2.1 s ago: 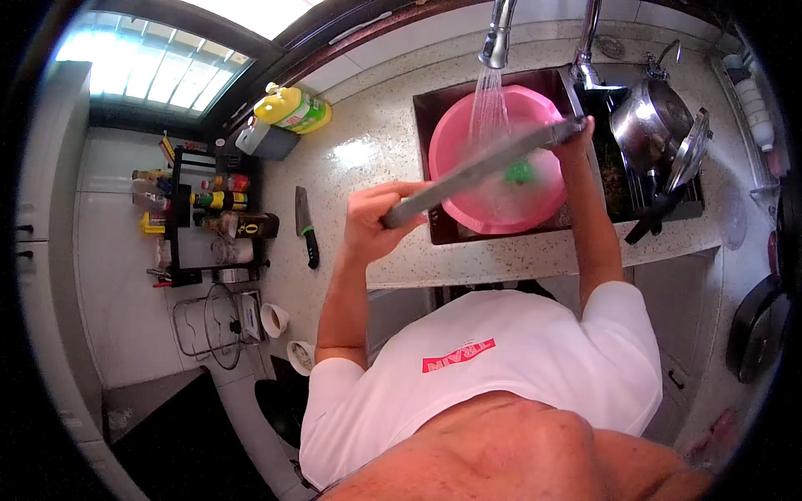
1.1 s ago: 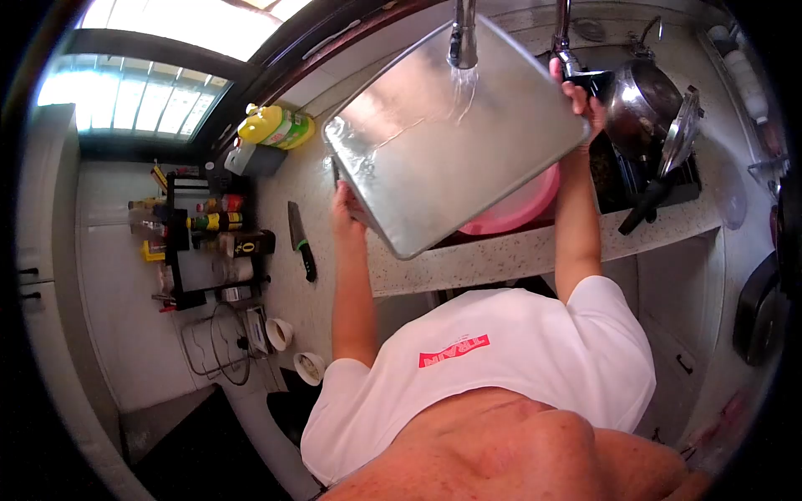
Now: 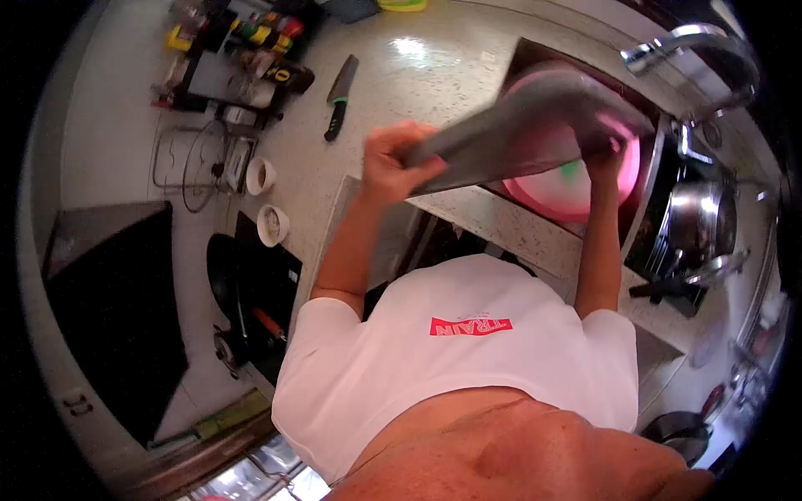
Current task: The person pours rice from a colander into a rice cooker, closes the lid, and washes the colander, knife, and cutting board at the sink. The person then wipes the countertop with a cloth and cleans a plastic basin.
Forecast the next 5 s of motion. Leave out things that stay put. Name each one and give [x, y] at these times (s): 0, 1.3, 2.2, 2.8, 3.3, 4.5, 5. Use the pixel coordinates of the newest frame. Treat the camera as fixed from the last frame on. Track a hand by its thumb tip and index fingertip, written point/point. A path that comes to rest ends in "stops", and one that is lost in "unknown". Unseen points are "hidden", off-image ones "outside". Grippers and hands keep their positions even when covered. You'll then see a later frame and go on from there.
gray-rimmed cutting board: [520, 135] [459, 148] [477, 141] [474, 135] [473, 136] [450, 134] [436, 130]
left hand: [429, 156]/[420, 142] [368, 125]/[364, 123] [364, 150]/[384, 152] [367, 144]/[381, 151] [369, 147]/[381, 150] [375, 146]/[388, 154] [383, 151]/[394, 151]
right hand: [623, 135]/[602, 124] [615, 165]/[587, 160] [573, 135]/[578, 122] unknown

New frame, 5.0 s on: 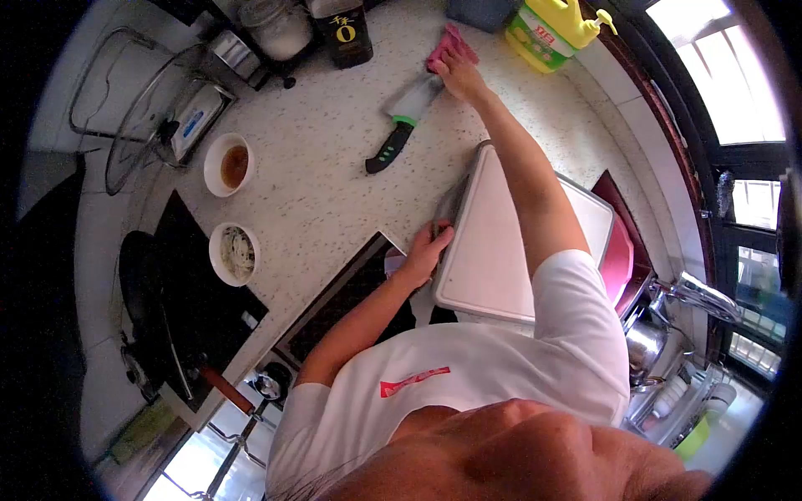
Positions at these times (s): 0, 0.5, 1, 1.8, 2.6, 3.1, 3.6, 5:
gray-rimmed cutting board: [520, 240] [525, 241] [526, 243] [528, 232] [579, 219] [607, 225] [623, 188] [617, 148]
pink cloth: [451, 50] [406, 66] [451, 56] [625, 230] [430, 227] hidden hidden [435, 89]
knife with black and green handle: [405, 118] [354, 160] [359, 165] stops
left hand: [448, 230]/[447, 225] [448, 230]/[445, 224] [448, 231]/[447, 225] [479, 234]/[471, 205] [652, 215]/[656, 132] [689, 199]/[692, 130] [671, 146]/[681, 97] [630, 180]/[634, 122]
right hand: [433, 68]/[440, 56] [396, 76]/[397, 63] [436, 69]/[442, 47] [629, 226]/[631, 217] [445, 248]/[452, 231] [436, 214]/[442, 195] [540, 203]/[554, 188] [410, 107]/[413, 84]

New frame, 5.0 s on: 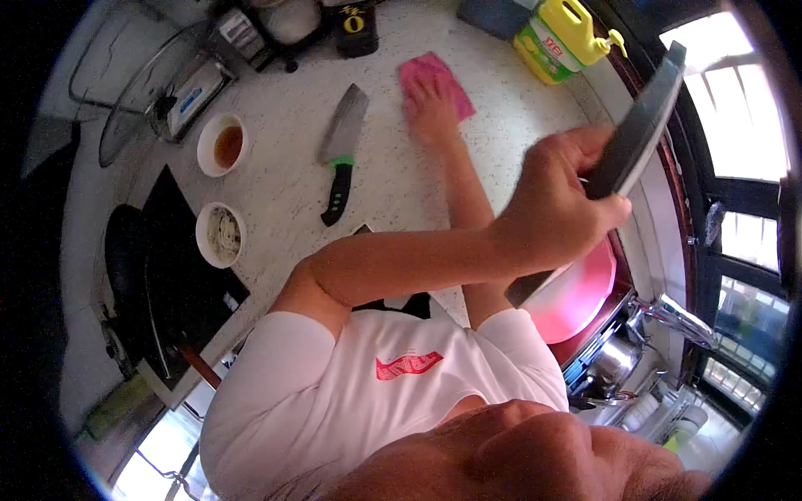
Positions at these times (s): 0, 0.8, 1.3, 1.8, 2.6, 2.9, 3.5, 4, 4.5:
gray-rimmed cutting board: [612, 169] [571, 199] [492, 179] [473, 147] [505, 167] stops
pink cloth: [436, 88] [618, 217] [631, 261] [623, 282] [559, 359] [550, 358] [429, 223] [475, 263] [623, 210]
left hand: [620, 207]/[632, 151] [565, 201]/[563, 137] [427, 114]/[419, 111] [421, 79]/[410, 67] [464, 129]/[459, 122] [454, 213]/[448, 208] [445, 278]/[444, 274] [416, 289]/[414, 285] [461, 294]/[459, 289]
right hand: [410, 103]/[415, 81] [622, 219]/[631, 205] [632, 263]/[644, 264] [621, 293]/[633, 290] [576, 377]/[582, 374] [561, 370]/[565, 367] [433, 276]/[429, 254] [469, 301]/[464, 287] [641, 256]/[647, 251]

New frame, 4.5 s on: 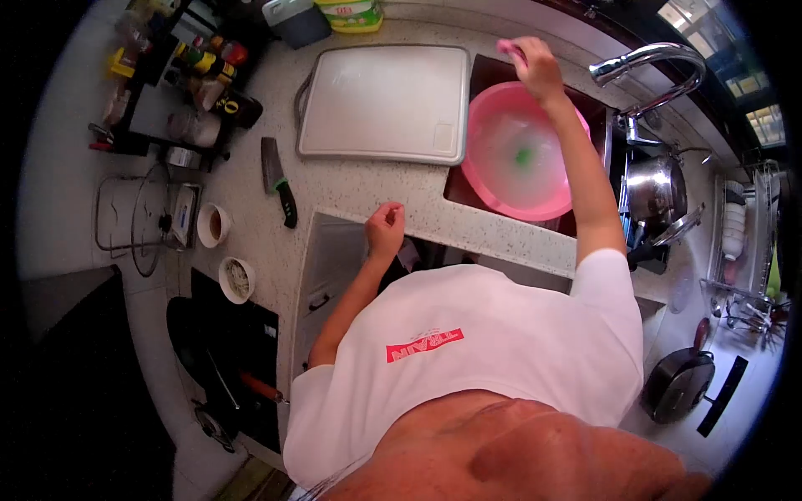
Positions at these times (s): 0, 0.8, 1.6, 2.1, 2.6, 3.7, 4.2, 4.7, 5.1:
pink plastic basin: [524, 150] [524, 150] [524, 150] [514, 155] [528, 144] [556, 151] [547, 159] [551, 159] [559, 150]
green scouring pad: [523, 157] [523, 157] [471, 142] [540, 158] [481, 136] hidden hidden hidden hidden
left hand: [400, 208]/[398, 207] [471, 189]/[469, 183] [475, 172]/[468, 172] [495, 146]/[488, 148] [499, 139]/[493, 143] [549, 135]/[544, 135] [513, 163]/[507, 163] [459, 188]/[455, 189] [440, 190]/[439, 193]
right hand: [512, 54]/[514, 46] [504, 148]/[511, 141] [470, 148]/[468, 148] [540, 159]/[540, 158] [482, 126]/[476, 126] [540, 151]/[526, 154] [558, 158]/[556, 142] [599, 152]/[594, 143] [619, 165]/[613, 156]

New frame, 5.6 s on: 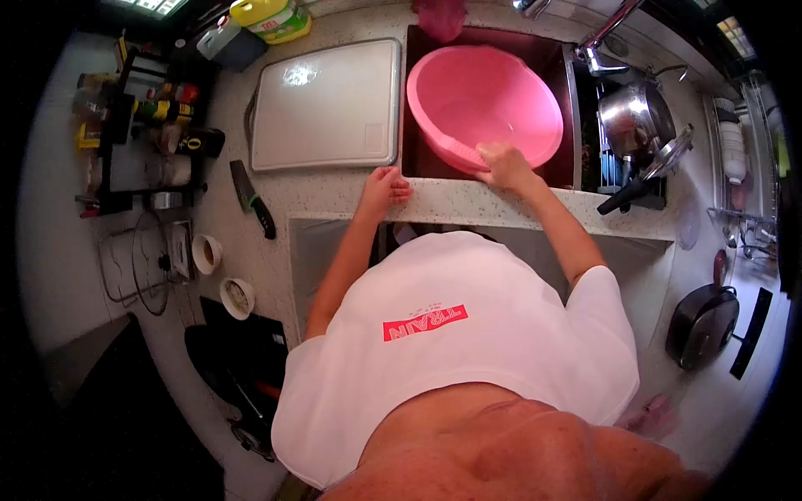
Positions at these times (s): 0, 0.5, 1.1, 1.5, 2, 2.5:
green scouring pad: hidden [463, 133] [406, 145] [421, 137] [440, 127] hidden
left hand: [396, 167]/[399, 171] [429, 154]/[431, 155] [415, 156]/[416, 156] [411, 167]/[416, 165] stops
right hand: [477, 171]/[486, 155] [456, 118]/[456, 117] [398, 146]/[400, 140] [398, 147]/[408, 153] [426, 155]/[436, 131] [524, 95]/[525, 80]

